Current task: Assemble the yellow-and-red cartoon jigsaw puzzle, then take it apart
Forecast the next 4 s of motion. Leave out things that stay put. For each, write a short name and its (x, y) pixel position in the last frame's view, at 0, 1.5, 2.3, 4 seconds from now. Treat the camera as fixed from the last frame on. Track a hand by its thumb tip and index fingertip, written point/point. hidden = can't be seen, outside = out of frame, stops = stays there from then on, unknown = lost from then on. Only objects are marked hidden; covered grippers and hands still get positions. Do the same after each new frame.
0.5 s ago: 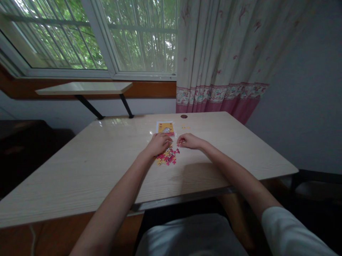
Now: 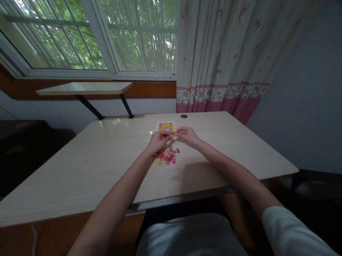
yellow puzzle piece with dark red spot: (172, 134) (180, 126) (192, 127) (192, 127)
left hand: (172, 136)/(172, 138) (165, 136)/(167, 136) (166, 140)/(167, 141) (169, 144)/(169, 143)
right hand: (173, 135)/(175, 134) (181, 128)/(179, 124) (194, 128)/(194, 127) (171, 146)/(171, 144)

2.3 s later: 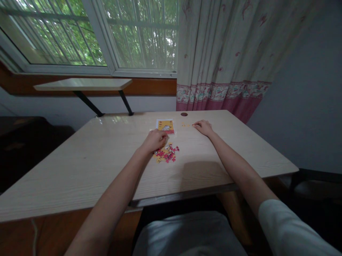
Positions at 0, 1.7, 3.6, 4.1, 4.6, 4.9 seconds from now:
yellow puzzle piece with dark red spot: hidden (170, 140) (178, 126) (183, 124) (194, 123) (197, 125)
left hand: (166, 138)/(167, 139) (168, 142)/(168, 141) (165, 129)/(164, 132) (158, 130)/(157, 132) (156, 131)/(156, 133) (155, 131)/(155, 133)
right hand: (194, 126)/(194, 125) (170, 144)/(171, 142) (178, 129)/(178, 126) (183, 126)/(183, 123) (195, 123)/(195, 121) (198, 125)/(198, 124)

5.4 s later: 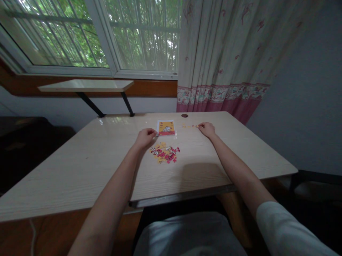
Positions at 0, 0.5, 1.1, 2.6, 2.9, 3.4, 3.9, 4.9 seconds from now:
left hand: (156, 134)/(156, 135) (156, 134)/(157, 136) (156, 134)/(157, 136) (170, 132)/(167, 132) (172, 132)/(169, 133) (173, 133)/(171, 134) (174, 133)/(172, 130) (173, 133)/(172, 130)
right hand: (199, 127)/(199, 126) (199, 127)/(199, 126) (198, 127)/(197, 127) (171, 137)/(173, 134) (173, 134)/(175, 131) (175, 133)/(175, 129) stops

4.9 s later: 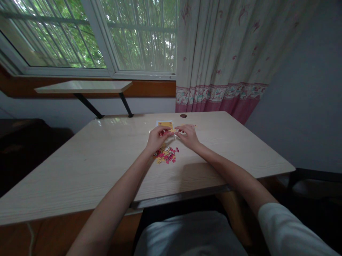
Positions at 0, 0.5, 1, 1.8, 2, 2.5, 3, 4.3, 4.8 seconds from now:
yellow puzzle piece: (174, 130) (188, 124) (188, 125) (187, 125) (187, 125) (187, 125) (187, 125) hidden hidden
yellow puzzle piece: hidden hidden hidden hidden hidden hidden (168, 143) (177, 131) (177, 132)
left hand: (172, 133)/(171, 130) (159, 134)/(160, 134) (157, 136)/(158, 137) (166, 146)/(162, 145) (165, 146)/(166, 144) (165, 145)/(165, 146) (166, 145)/(167, 143) (174, 134)/(173, 132) (175, 134)/(174, 131)
right hand: (175, 133)/(174, 130) (189, 124)/(190, 123) (188, 125)/(189, 124) (177, 140)/(177, 141) (178, 140)/(177, 141) (176, 141)/(175, 141) (175, 141)/(174, 142) (178, 135)/(177, 131) (178, 135)/(177, 131)

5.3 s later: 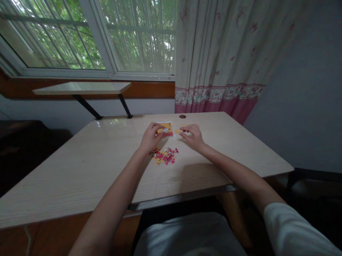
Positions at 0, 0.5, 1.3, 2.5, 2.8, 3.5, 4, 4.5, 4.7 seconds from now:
yellow puzzle piece: (178, 132) (184, 125) (190, 125) hidden hidden hidden hidden hidden hidden
yellow puzzle piece: hidden hidden hidden (164, 142) (173, 141) (178, 138) (176, 143) (176, 138) (177, 136)
left hand: (163, 132)/(165, 129) (156, 141)/(155, 143) (163, 146)/(158, 147) (162, 145)/(163, 144) (168, 144)/(172, 140) (170, 143)/(169, 141) (173, 143)/(174, 145) (172, 140)/(173, 141) (172, 138)/(173, 140)
right hand: (179, 133)/(179, 131) (186, 127)/(185, 125) (192, 125)/(192, 125) (183, 137)/(182, 136) (175, 143)/(175, 142) (180, 139)/(180, 140) (179, 143)/(178, 144) (177, 141)/(176, 136) (178, 139)/(178, 135)

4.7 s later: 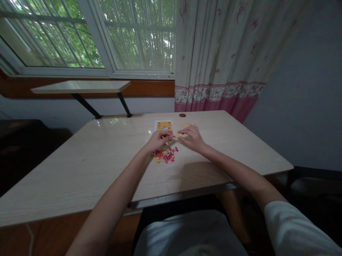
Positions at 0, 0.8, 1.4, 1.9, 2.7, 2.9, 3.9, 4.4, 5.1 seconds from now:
yellow puzzle piece: (177, 135) (186, 139) stops
yellow puzzle piece: hidden hidden hidden hidden (165, 140) (169, 138) (176, 143) (177, 144) (188, 133)
left hand: (172, 137)/(173, 138) (152, 142)/(152, 144) (155, 143)/(155, 145) (156, 143)/(157, 144) (165, 140)/(164, 141) (171, 140)/(168, 140) (177, 144)/(176, 144) (175, 143)/(173, 137) (156, 139)/(158, 137)
right hand: (178, 137)/(178, 133) (187, 140)/(187, 138) (187, 140)/(187, 139) (187, 140)/(187, 139) (187, 139)/(186, 138) (185, 139)/(184, 136) (179, 144)/(176, 141) (180, 144)/(178, 141) (188, 136)/(188, 133)

